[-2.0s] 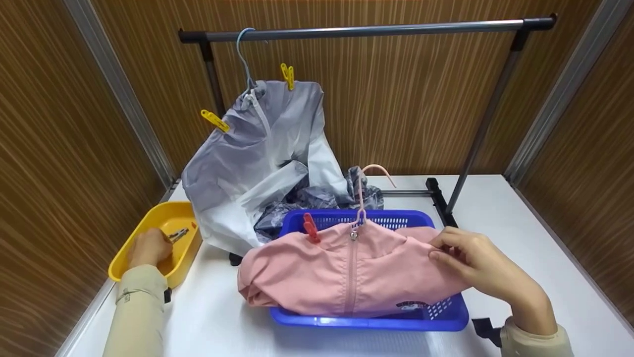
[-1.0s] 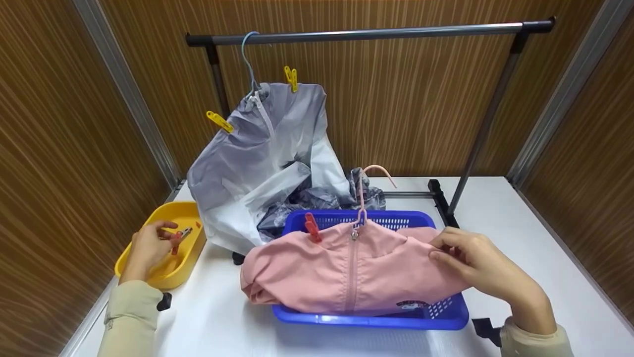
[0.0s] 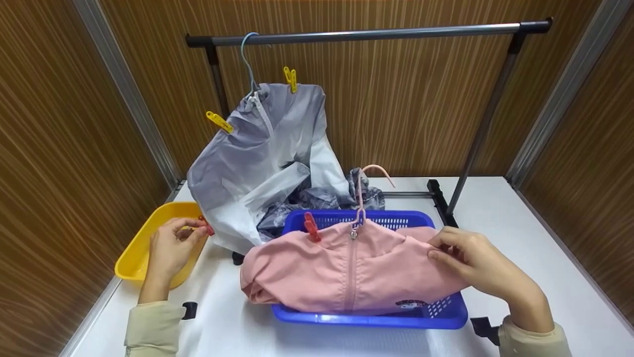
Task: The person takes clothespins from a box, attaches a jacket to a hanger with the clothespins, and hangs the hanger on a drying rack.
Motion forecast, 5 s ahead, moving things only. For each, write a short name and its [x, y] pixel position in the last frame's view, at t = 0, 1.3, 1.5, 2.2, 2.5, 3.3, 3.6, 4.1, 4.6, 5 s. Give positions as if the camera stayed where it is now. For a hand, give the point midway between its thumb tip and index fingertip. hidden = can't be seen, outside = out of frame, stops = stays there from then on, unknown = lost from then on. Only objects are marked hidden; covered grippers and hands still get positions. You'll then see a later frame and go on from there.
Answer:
red clothespin: [205, 226] [304, 249] [321, 250] [335, 258] [338, 260] [335, 256] [337, 260] [343, 251] [357, 246] [366, 243]
pink hanger: [361, 201] [361, 201] [361, 201] [357, 201] [356, 202] [351, 203] [350, 202] [349, 201] stops
left hand: [211, 225] [307, 243] [324, 249] [339, 258] [343, 259] [340, 255] [341, 258] [348, 248] [363, 242] [374, 240]
right hand: [432, 252] [431, 252] [431, 252] [431, 251] [430, 252] [448, 269] [446, 267] stops

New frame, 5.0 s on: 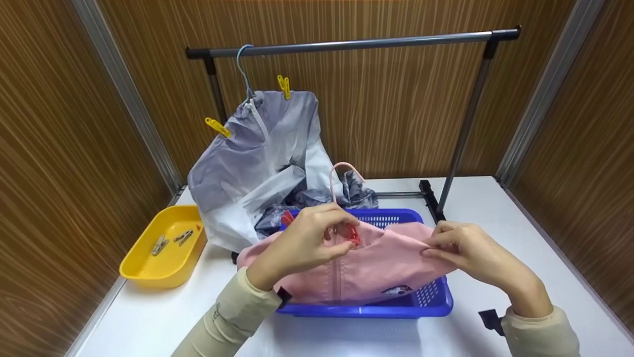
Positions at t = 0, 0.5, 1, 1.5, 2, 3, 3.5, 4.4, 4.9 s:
red clothespin: [353, 235] [358, 229] [366, 223] [373, 217] [374, 216] [379, 226] [380, 229] stops
left hand: [360, 232] [365, 226] [371, 218] [380, 213] [377, 209] [384, 216] [388, 219] [389, 223] [392, 227]

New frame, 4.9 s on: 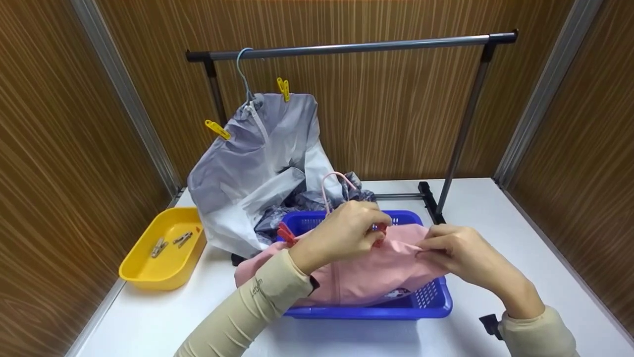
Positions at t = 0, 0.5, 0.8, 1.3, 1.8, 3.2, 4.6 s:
red clothespin: [379, 235] [381, 235] [381, 234] [381, 234] [381, 234] [383, 223] [388, 219]
red clothespin: [286, 233] [286, 233] [286, 233] [286, 233] [286, 233] [271, 211] [277, 201]
pink hanger: [326, 203] [327, 204] [327, 202] [329, 207] [328, 207] [332, 198] [339, 192]
left hand: [391, 229] [389, 225] [362, 228] [296, 220] [286, 239] [285, 246] [281, 239]
right hand: [422, 251] [423, 252] [423, 254] [424, 252] [421, 251] [423, 242] [428, 238]

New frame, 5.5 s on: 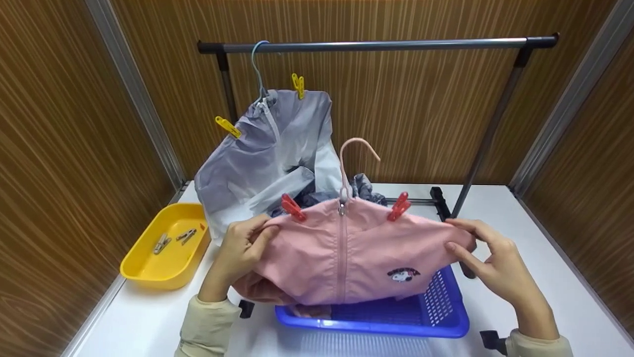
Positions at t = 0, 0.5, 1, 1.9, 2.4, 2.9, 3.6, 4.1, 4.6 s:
red clothespin: [399, 207] [382, 163] [376, 148] [378, 150] [373, 142] [364, 124] [363, 124] [362, 126] hidden
red clothespin: [293, 207] [277, 181] [275, 167] [278, 168] [274, 162] [268, 148] [270, 147] [270, 146] hidden
pink zip jacket: [343, 254] [337, 231] [335, 220] [335, 222] [333, 220] [331, 209] [329, 225] [328, 232] hidden
pink hanger: [345, 179] [325, 147] [320, 132] [323, 133] [319, 126] [312, 110] [311, 109] [311, 110] hidden
left hand: [284, 227] [269, 207] [269, 193] [270, 192] [265, 188] [259, 177] stops
right hand: [454, 233] [453, 232] [394, 281] [385, 288] [399, 283] [407, 257] [411, 256] [414, 253] unknown

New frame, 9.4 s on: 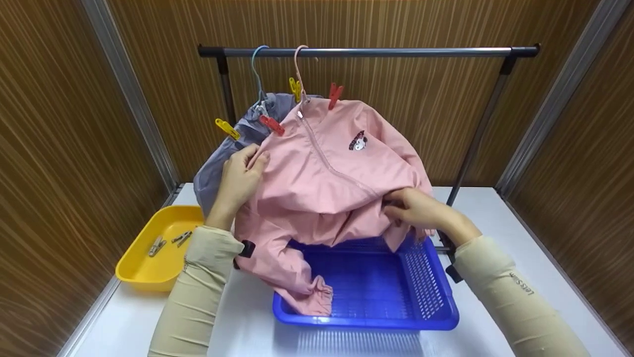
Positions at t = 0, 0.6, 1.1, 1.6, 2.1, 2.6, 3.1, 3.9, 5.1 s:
left hand: [273, 155] [278, 159] [278, 161] [278, 162] [279, 163] [280, 164] [278, 165] [262, 181] [257, 213]
right hand: [389, 210] [393, 192] [391, 214] [389, 218] [371, 241] [344, 302] [344, 311] [352, 305] [351, 299]

